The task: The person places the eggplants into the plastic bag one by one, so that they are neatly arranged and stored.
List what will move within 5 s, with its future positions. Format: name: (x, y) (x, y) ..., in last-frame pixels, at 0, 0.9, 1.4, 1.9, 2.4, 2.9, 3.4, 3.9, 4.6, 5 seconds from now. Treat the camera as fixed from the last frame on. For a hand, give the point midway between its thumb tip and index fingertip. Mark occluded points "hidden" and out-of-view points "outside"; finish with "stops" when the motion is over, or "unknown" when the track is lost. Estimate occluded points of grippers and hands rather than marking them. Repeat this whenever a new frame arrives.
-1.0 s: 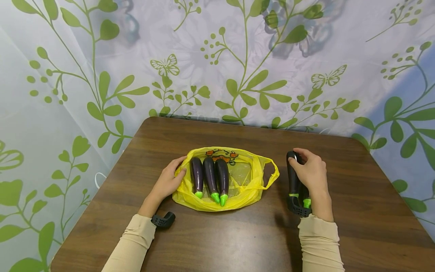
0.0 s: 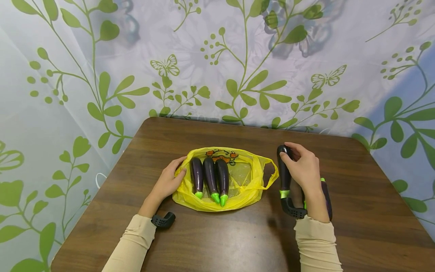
purple eggplant with green stem: (284, 171) (269, 171) (260, 173) (252, 176) (245, 179) (238, 180) stops
right hand: (288, 148) (271, 149) (262, 151) (253, 155) (247, 158) (240, 160) (236, 163) (236, 163) (242, 156) (248, 153)

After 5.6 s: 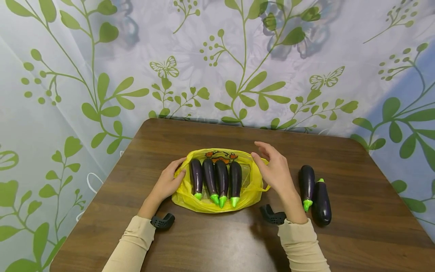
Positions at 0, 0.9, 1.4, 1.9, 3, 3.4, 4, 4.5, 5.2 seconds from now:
purple eggplant with green stem: (307, 187) (307, 187) (307, 187) (307, 187) (307, 187) (306, 187) (304, 186) (301, 180) (294, 171)
right hand: (257, 149) (271, 147) (281, 146) (292, 148) (305, 162) (306, 166) (304, 167) (305, 159) (300, 149)

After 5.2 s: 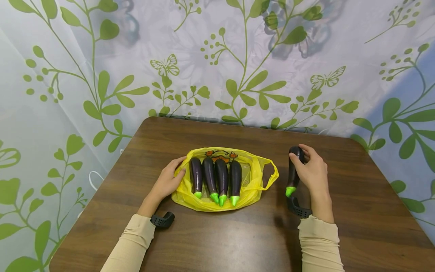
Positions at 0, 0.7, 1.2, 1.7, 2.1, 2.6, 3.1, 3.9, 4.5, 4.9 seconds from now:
purple eggplant with green stem: (294, 171) (278, 169) (268, 170) (258, 173) (252, 177) (246, 181) stops
right hand: (300, 149) (282, 147) (271, 148) (261, 152) (253, 156) (247, 161) (244, 163) (245, 161) (256, 154) (272, 150)

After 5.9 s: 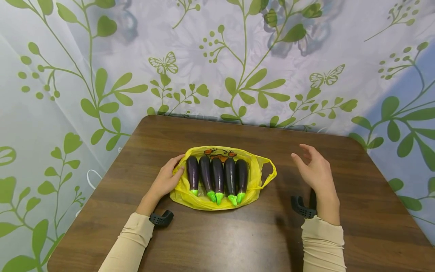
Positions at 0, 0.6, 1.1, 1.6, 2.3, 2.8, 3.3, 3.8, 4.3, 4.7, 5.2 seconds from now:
purple eggplant with green stem: (315, 200) (315, 200) (315, 200) (315, 200) (316, 197) (313, 192) (307, 185) (297, 181) (286, 179) (278, 177) (265, 178)
right hand: (301, 150) (310, 156) (312, 167) (314, 174) (315, 174) (313, 168) (307, 160) (298, 156) (286, 153) (279, 152) (266, 153)

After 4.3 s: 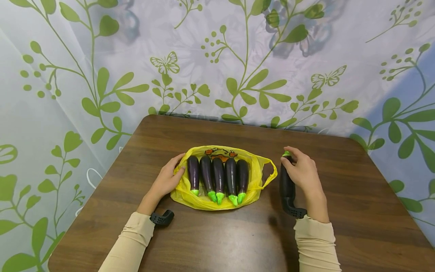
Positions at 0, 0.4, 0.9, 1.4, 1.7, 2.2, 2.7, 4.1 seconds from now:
purple eggplant with green stem: (287, 179) (280, 178) (268, 179) (257, 182) stops
right hand: (287, 153) (280, 153) (267, 154) (256, 158) (254, 160) (253, 162) (252, 161) (253, 174)

